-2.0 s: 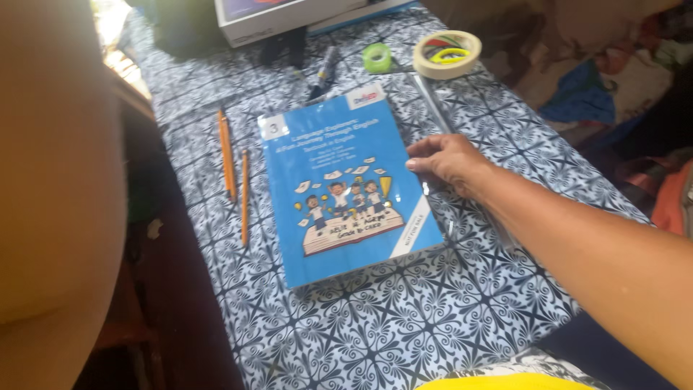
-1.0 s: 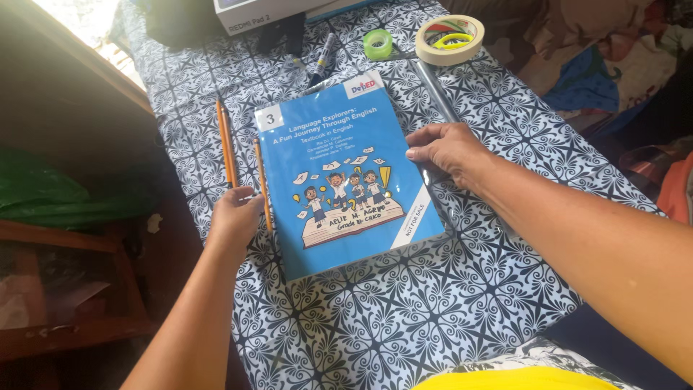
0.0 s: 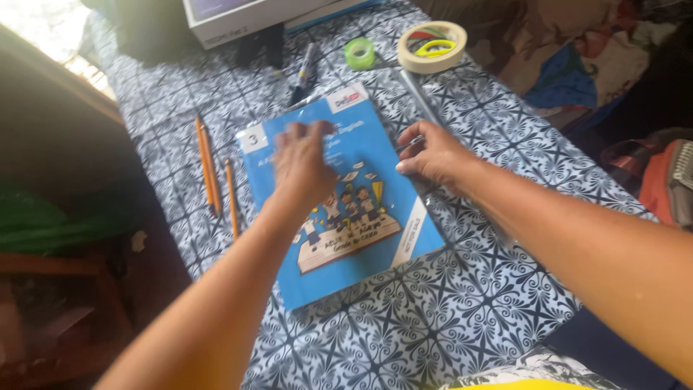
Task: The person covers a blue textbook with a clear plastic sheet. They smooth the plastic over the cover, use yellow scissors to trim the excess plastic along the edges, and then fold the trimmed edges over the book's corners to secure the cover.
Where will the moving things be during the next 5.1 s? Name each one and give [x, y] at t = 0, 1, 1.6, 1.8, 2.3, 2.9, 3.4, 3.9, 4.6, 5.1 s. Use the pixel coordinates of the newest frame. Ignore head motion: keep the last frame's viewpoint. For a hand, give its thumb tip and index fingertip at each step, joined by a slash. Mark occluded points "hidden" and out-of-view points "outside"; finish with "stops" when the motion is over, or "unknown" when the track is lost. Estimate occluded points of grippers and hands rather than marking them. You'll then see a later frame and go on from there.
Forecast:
blue textbook: [341, 195] [336, 206] [335, 221] [340, 225] [342, 209] stops
roll of clear plastic sheet: [433, 119] [433, 119] [433, 119] [433, 119] [468, 162] [500, 149] [519, 136] [512, 140] [510, 140] [526, 135]
left hand: [323, 175]/[331, 130] [363, 101]/[357, 89] [376, 115]/[367, 106] [369, 115]/[362, 92] [448, 206]/[415, 156] [456, 201]/[421, 157] [420, 197]/[413, 152] [448, 195]/[411, 151] stops
right hand: [399, 167]/[401, 142] [393, 156]/[397, 149] [398, 172]/[400, 160] [410, 160]/[410, 153] [455, 166]/[457, 160] [480, 148]/[480, 132] [518, 130]/[503, 133] [503, 140]/[500, 135] [504, 138]/[499, 135] [527, 123]/[509, 129]

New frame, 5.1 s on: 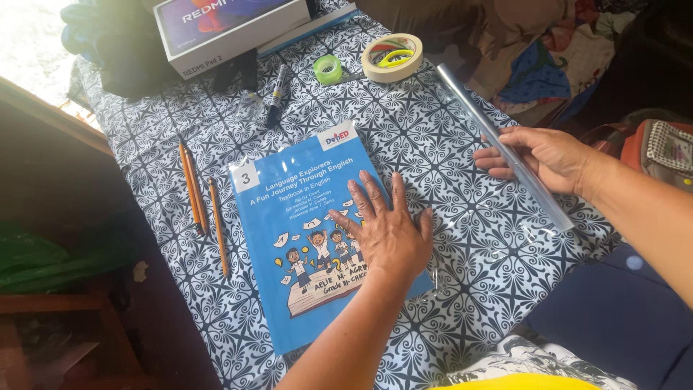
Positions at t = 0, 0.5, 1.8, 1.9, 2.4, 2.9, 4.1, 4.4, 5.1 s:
blue textbook: [328, 236] [328, 236] [328, 236] [328, 236] [323, 223] [324, 226] [329, 233] stops
roll of clear plastic sheet: [504, 147] [489, 152] [454, 153] stops
left hand: [427, 211]/[393, 174] [429, 212]/[394, 175] [409, 184]/[376, 163] [377, 179]/[357, 162] [248, 264]/[217, 238] [260, 283]/[249, 272] [279, 352]/[287, 354] [282, 351]/[291, 354] [288, 354]/[284, 365]
right hand: [504, 134]/[489, 139] [491, 153]/[486, 138] [416, 183]/[417, 169] [398, 203]/[412, 189] [389, 225]/[399, 210] [388, 219]/[397, 213] [393, 224]/[400, 214] stops

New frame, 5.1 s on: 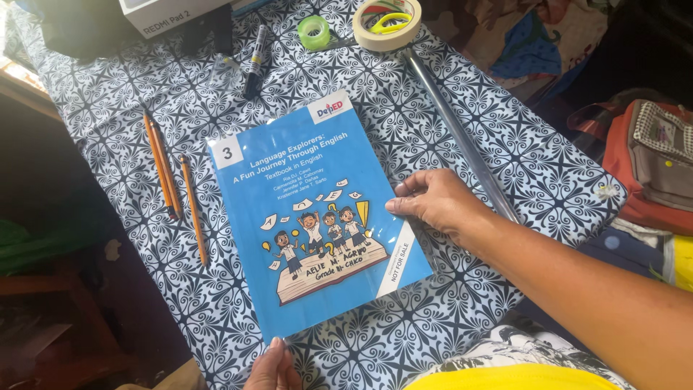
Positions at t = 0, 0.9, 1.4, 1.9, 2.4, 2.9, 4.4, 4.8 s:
blue textbook: [317, 214] [317, 211] [323, 207] [318, 201] [322, 204] [322, 206] [320, 195] [320, 195]
left hand: [275, 341]/[272, 351] [264, 341]/[241, 351] [283, 85]/[295, 82] [331, 91]/[324, 90] [336, 105]/[329, 101] [337, 103]/[328, 101] [385, 167]/[365, 129] [386, 167]/[366, 128]
right hand: [390, 207]/[396, 196] [401, 189]/[407, 184] [403, 189]/[411, 186] [400, 184]/[407, 182] [401, 184]/[407, 185] [403, 186]/[410, 187] [401, 183]/[408, 184] [407, 185]/[412, 191]

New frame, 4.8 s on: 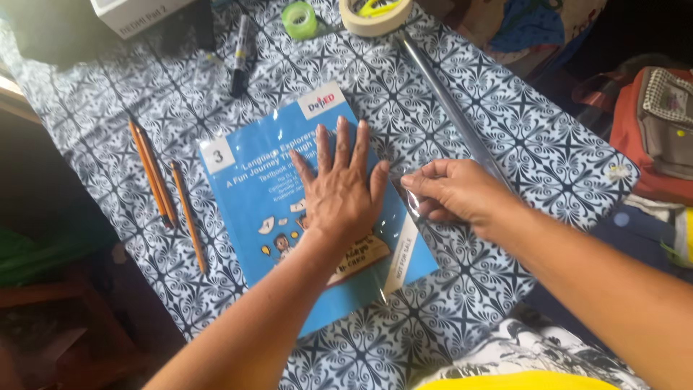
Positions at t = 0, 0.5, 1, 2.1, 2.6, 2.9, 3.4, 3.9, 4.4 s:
yellow-handled scissors: [377, 7] [377, 7] [377, 7] [377, 7] [385, 6] outside [313, 12] [311, 27] [300, 43]
beige masking tape roll: [376, 13] [376, 13] [376, 13] [376, 13] [385, 2] outside [323, 13] [275, 25] [275, 25]
left hand: [384, 164]/[360, 123] [387, 161]/[365, 117] [388, 158]/[363, 115] [394, 162]/[362, 116] [392, 151]/[361, 108] stops
right hand: [408, 182]/[413, 187] [408, 214]/[409, 204] [402, 212]/[404, 199] [400, 80]/[400, 74] [385, 15]/outside [383, 17]/[357, 1] [366, 24]/[348, 9] [344, 23]/[333, 8] [323, 50]/[317, 31]

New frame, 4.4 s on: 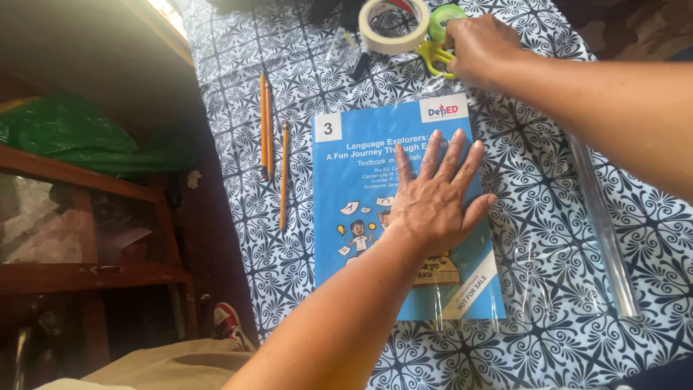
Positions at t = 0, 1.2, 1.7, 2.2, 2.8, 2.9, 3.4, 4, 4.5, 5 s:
blue textbook: [403, 208] [403, 208] [403, 208] [403, 208] [403, 208] [403, 208] [403, 208] [403, 208] [399, 223] [403, 223]
yellow-handled scissors: [431, 54] [623, 385] outside outside outside outside outside outside outside outside
left hand: [492, 198]/[478, 143] [492, 203]/[478, 146] [494, 206]/[480, 147] [500, 205]/[481, 145] [499, 203]/[481, 143] [499, 204]/[481, 143] [497, 199]/[479, 142] [505, 331]/[522, 251] [542, 329]/[523, 312] [587, 327]/[574, 319]
right hand: [451, 68]/[453, 48] outside outside outside outside outside outside outside outside outside

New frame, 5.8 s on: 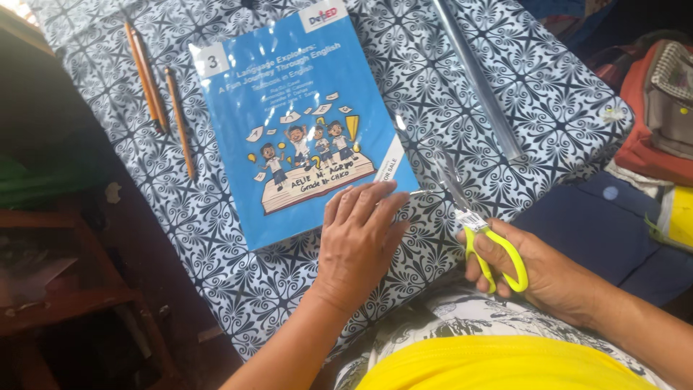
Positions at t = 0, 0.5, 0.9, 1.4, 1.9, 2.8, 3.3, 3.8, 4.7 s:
yellow-handled scissors: [476, 227] [474, 230] [473, 231] [472, 229] [471, 228] [467, 226] [467, 224] [467, 229] [457, 211]
left hand: [405, 220]/[403, 193] [397, 199]/[399, 186] [396, 199]/[400, 186] [405, 198]/[411, 185] [404, 194]/[410, 183] [289, 8]/[298, 6] outside/[307, 3] unknown
right hand: [477, 237]/[457, 244] [475, 239]/[457, 247] [474, 240]/[456, 248] [472, 239]/[459, 251] [470, 239]/[456, 246] [454, 231]/[448, 237] [453, 229]/[447, 238] [455, 233]/[448, 241] [442, 219]/[444, 237]

